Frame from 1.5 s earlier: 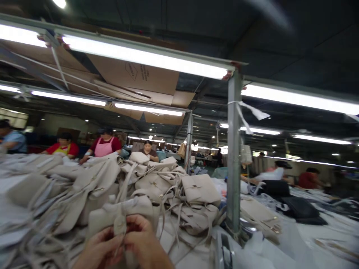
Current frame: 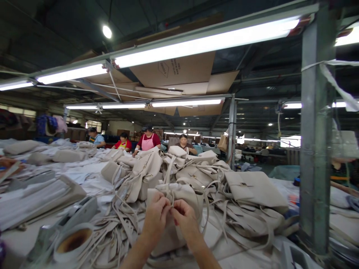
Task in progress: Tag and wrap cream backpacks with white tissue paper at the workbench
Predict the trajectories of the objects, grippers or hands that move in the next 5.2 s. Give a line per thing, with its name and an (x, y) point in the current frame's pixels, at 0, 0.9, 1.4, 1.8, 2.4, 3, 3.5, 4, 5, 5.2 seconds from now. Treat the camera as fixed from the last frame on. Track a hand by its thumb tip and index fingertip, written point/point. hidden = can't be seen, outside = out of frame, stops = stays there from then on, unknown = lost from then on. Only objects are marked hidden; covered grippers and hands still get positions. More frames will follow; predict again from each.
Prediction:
cream backpack: (171, 213) (176, 217) (175, 217) (179, 210) (178, 211) (177, 212) (177, 213) (176, 214) (178, 214) (181, 215)
cream leather hang tag: (171, 209) (170, 244) (172, 245) hidden hidden hidden (181, 255) (179, 254) (176, 255) (177, 258)
white tissue paper sheet: hidden outside outside outside outside outside outside outside (199, 262) (195, 258)
left hand: (168, 205)/(170, 213) (173, 214)/(168, 210) (176, 213)/(176, 219) (186, 217)/(186, 223) (184, 219)/(187, 225) (185, 220)/(187, 225) (185, 224)/(188, 231) (185, 222)/(191, 227) (188, 242)/(190, 228) (186, 241)/(187, 232)
right hand: (170, 209)/(171, 212) (169, 251)/(171, 255) outside outside outside outside outside outside unknown

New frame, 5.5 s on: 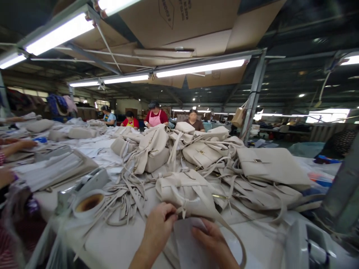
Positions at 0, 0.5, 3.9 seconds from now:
cream backpack: (185, 194) (190, 219) (190, 219)
cream leather hang tag: (179, 244) outside hidden
white tissue paper sheet: (191, 243) outside outside
left hand: (177, 219)/(178, 222) (187, 240)/(185, 243) outside
right hand: (191, 227)/(189, 226) (193, 249)/(186, 253) outside

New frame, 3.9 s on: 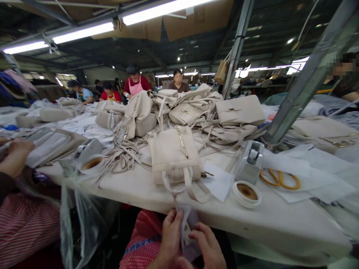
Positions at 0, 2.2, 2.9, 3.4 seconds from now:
white tissue paper sheet: (189, 232) (179, 231) (173, 234) (173, 232)
left hand: (183, 209)/(183, 213) (182, 217)/(179, 220) (173, 213)/(170, 216) (171, 210)/(169, 214)

